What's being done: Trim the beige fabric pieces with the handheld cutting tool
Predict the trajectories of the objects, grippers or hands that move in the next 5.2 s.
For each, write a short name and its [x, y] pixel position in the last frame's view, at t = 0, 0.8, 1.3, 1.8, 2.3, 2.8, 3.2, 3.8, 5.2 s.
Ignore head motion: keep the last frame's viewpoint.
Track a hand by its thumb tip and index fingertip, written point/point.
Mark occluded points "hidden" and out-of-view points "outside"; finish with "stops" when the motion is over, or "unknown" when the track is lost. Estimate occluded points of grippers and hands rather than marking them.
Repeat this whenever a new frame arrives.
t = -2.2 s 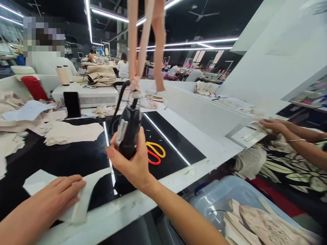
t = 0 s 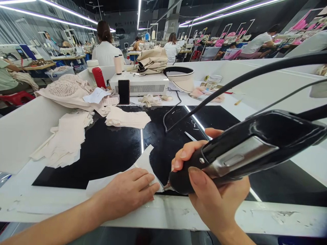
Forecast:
black handheld cutting tool: [243, 151] [239, 142] [231, 141] [226, 137] [229, 141] [233, 143] [223, 136] [217, 136] [215, 131]
beige fabric piece: [129, 177] [129, 178] [129, 179] [130, 180] [135, 188] [139, 189] [140, 190] [146, 191] [145, 191]
left hand: [154, 192]/[157, 186] [153, 194]/[159, 190] [155, 196]/[161, 190] [155, 198]/[161, 192] [161, 218]/[164, 196] [150, 201]/[156, 187] [151, 201]/[157, 189] [156, 207]/[155, 186] [146, 185]/[149, 179]
right hand: [189, 158]/[209, 131] [189, 152]/[207, 125] [185, 152]/[203, 125] [184, 144]/[197, 130] [181, 147]/[199, 127] [184, 151]/[201, 125] [176, 144]/[192, 131] [170, 143]/[189, 132] [167, 137]/[185, 118]

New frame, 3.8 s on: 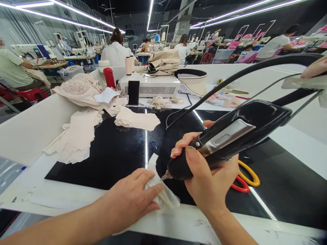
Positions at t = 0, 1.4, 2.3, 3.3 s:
black handheld cutting tool: [228, 140] [222, 134] [201, 128] [225, 114]
red and yellow scissors: [240, 174] [240, 174] [240, 174] [220, 162]
beige fabric piece: [151, 189] [150, 189] [149, 188] [154, 179]
left hand: [161, 205]/[160, 185] [151, 183]/[155, 178] [149, 181]/[154, 176] [153, 171]/[154, 180]
right hand: [180, 142]/[200, 133] [178, 136]/[196, 119] [168, 132]/[183, 128] [221, 166]/[213, 153]

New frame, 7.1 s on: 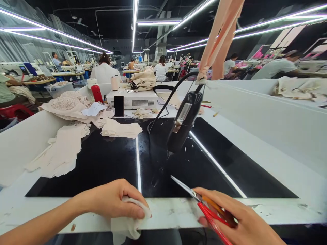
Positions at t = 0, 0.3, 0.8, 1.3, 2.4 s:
red and yellow scissors: [207, 208] [215, 180] [205, 164] [182, 158] [182, 158]
beige fabric piece: [129, 219] [138, 221] [135, 209] [127, 200] [117, 127]
left hand: [149, 218]/[150, 219] [152, 214]/[145, 224] [149, 186]/[144, 194] [136, 172]/[131, 182] [110, 126]/[112, 128]
right hand: [205, 211]/[192, 191] [211, 177]/[204, 165] [204, 166]/[203, 171] [131, 199]/[142, 207] [130, 127]/[131, 125]

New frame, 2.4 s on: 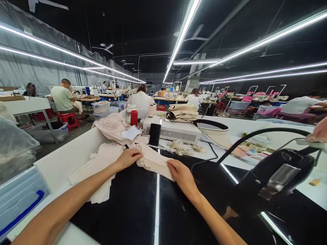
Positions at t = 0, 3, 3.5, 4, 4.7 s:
beige fabric piece: [154, 161] [160, 165] stops
beige fabric piece: hidden [143, 217] [146, 241] outside [150, 225]
left hand: [142, 155]/[143, 157] [128, 202]/[124, 200] [154, 215]/[135, 218] [159, 210]/[139, 219] [135, 235]/[118, 231]
right hand: [164, 162]/[165, 159] [171, 189]/[152, 203] [150, 237]/[141, 223] outside [175, 234]/[169, 235]

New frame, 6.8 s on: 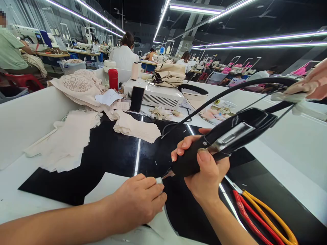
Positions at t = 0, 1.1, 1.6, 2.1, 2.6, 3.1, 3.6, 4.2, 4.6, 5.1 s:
black handheld cutting tool: [222, 141] [215, 141] [217, 141] [218, 140] [221, 142] [224, 143] [221, 144] [231, 144] [286, 173] hidden
beige fabric piece: [128, 201] [127, 201] [125, 200] [125, 200] [125, 201] [124, 201] [124, 202] [125, 197] [120, 175] [119, 177]
left hand: [164, 202]/[163, 195] [164, 202]/[162, 195] [160, 200]/[159, 195] [158, 200]/[158, 196] [154, 199]/[159, 195] [153, 198]/[160, 194] [152, 198]/[159, 195] [151, 195]/[157, 191] [145, 175]/[151, 174] [163, 201]/[162, 201]
right hand: [197, 144]/[200, 134] [193, 146]/[193, 132] [191, 147]/[193, 133] [193, 147]/[195, 133] [194, 148]/[196, 134] [193, 148]/[195, 135] [191, 150]/[193, 135] [192, 148]/[198, 136] [227, 171]/[228, 151] [233, 192]/[228, 161]

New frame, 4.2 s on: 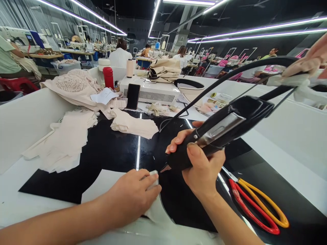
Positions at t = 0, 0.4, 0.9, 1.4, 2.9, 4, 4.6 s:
black handheld cutting tool: [219, 133] [262, 154] [265, 166] [267, 175] [261, 172] [263, 174] [270, 177]
beige fabric piece: [125, 193] [119, 172] [119, 174] [118, 173] [116, 173] [117, 171] [118, 170]
left hand: [151, 189]/[156, 185] [144, 170]/[150, 169] [162, 193]/[162, 194] [161, 189]/[160, 194] [155, 192]/[149, 199] [157, 193]/[153, 195] [148, 186]/[148, 191]
right hand: [185, 140]/[191, 128] [218, 160]/[219, 141] [223, 178]/[219, 150] [223, 187]/[219, 154] [216, 174]/[218, 152] [216, 180]/[216, 155] [216, 182]/[219, 156]

